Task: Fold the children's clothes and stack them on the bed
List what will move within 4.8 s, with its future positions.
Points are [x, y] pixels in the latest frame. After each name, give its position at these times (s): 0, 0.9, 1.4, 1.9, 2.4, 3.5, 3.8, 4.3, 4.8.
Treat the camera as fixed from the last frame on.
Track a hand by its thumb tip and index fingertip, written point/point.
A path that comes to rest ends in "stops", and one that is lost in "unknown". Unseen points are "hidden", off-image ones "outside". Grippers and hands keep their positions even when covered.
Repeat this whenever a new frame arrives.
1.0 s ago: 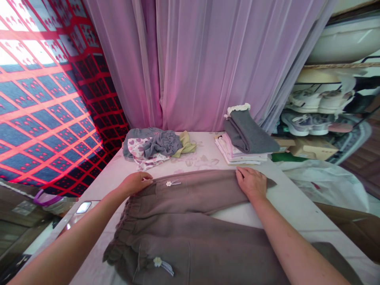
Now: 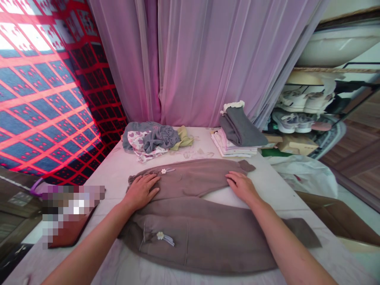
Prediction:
brown children's trousers: [193, 202] [190, 201] [191, 201] [198, 202] [192, 207] [189, 207] [189, 208] stops
left hand: [158, 189]/[161, 180] [126, 219]/[123, 206] [126, 226]/[121, 207] [121, 217]/[117, 200] [128, 226]/[129, 211] [132, 176]/[133, 181] [142, 176]/[143, 174] [170, 198]/[173, 189] [172, 198]/[173, 182]
right hand: [230, 179]/[226, 177] [248, 214]/[242, 211] [248, 214]/[243, 212] [252, 269]/[235, 242] [249, 269]/[248, 275] [247, 163]/[249, 163] [242, 163]/[246, 159] [190, 162]/[190, 163] [193, 167]/[190, 164]

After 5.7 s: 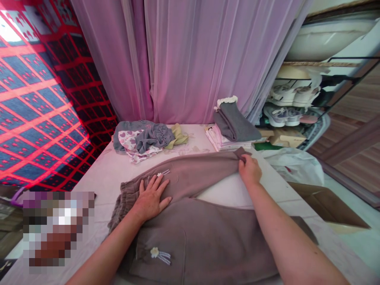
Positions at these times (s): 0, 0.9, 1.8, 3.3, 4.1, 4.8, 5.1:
brown children's trousers: [190, 203] [188, 206] [189, 206] [180, 205] stops
left hand: [168, 197]/[169, 182] [133, 187]/[127, 176] [135, 202]/[135, 199] [165, 210]/[169, 199] [140, 177]/[141, 176] [147, 175]/[150, 174] [173, 200]/[172, 182]
right hand: [242, 160]/[242, 155] [263, 199]/[258, 195] [281, 223]/[273, 209] [234, 158]/[234, 153] [219, 155]/[219, 158] [211, 162]/[213, 157] [190, 178]/[189, 168]

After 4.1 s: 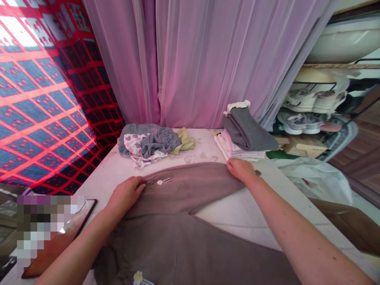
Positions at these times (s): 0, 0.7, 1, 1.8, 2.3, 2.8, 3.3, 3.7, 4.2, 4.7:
brown children's trousers: [183, 218] [184, 220] [184, 220] [186, 218] [186, 218] [186, 218] [186, 217] [187, 215] [186, 218] [191, 218]
left hand: [143, 184]/[145, 182] [151, 182]/[154, 180] [178, 211]/[177, 191] [179, 212]/[177, 189] [178, 212]/[176, 189] [178, 212]/[177, 189] [178, 211]/[176, 189] [179, 212]/[176, 188] [180, 212]/[176, 188] [180, 208]/[176, 188]
right hand: [229, 163]/[229, 166] [220, 170]/[221, 165] [197, 188]/[196, 175] [228, 173]/[231, 166] [235, 164]/[234, 163] [227, 161]/[228, 161] [239, 165]/[239, 162] [246, 168]/[250, 167] [235, 167]/[235, 157] [194, 191]/[189, 189]

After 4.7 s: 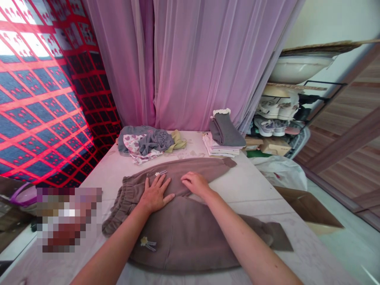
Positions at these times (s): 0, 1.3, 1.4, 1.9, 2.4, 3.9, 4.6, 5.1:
left hand: [174, 195]/[171, 180] [188, 266]/[189, 237] [188, 281]/[191, 242] [187, 256]/[192, 239] [249, 257]/[248, 250] [250, 272]/[252, 260] [213, 273]/[213, 234] [160, 235]/[158, 210]
right hand: [185, 181]/[181, 180] [271, 218]/[281, 235] [272, 216]/[278, 229] [284, 212]/[282, 214] [282, 215]/[280, 215] [245, 216]/[244, 204] [220, 229]/[217, 210] [222, 230]/[219, 212]

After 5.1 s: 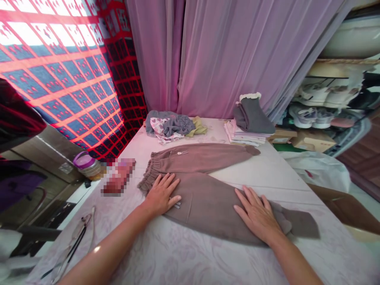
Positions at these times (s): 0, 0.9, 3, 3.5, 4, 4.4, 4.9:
brown children's trousers: [205, 180] [203, 179] [208, 170] [206, 178] stops
left hand: [181, 197]/[180, 179] [143, 194]/[155, 189] [161, 156]/[161, 155] [162, 158]/[160, 156] [168, 162]/[167, 158] [203, 184]/[205, 178] [203, 186]/[205, 177]
right hand: [236, 205]/[235, 190] [272, 227]/[263, 222] unknown

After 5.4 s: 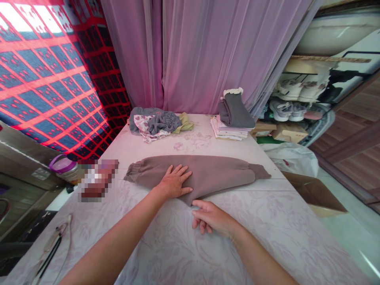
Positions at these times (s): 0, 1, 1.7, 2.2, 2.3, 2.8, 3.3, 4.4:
brown children's trousers: [192, 177] [193, 176] [193, 176] [192, 177] [193, 178] [195, 178] [193, 176] [185, 169]
left hand: [192, 190]/[192, 174] [200, 195]/[198, 179] [171, 176]/[171, 166] [139, 178]/[142, 173] [137, 184]/[144, 179] [140, 170]/[139, 168] [140, 159]/[141, 164] [176, 171]/[176, 163]
right hand: [190, 213]/[187, 204] [225, 173]/[226, 164] [203, 174]/[204, 165] [203, 174]/[204, 166] [204, 175]/[204, 166] [205, 176]/[205, 168] [204, 176]/[204, 167] [214, 167]/[214, 160]

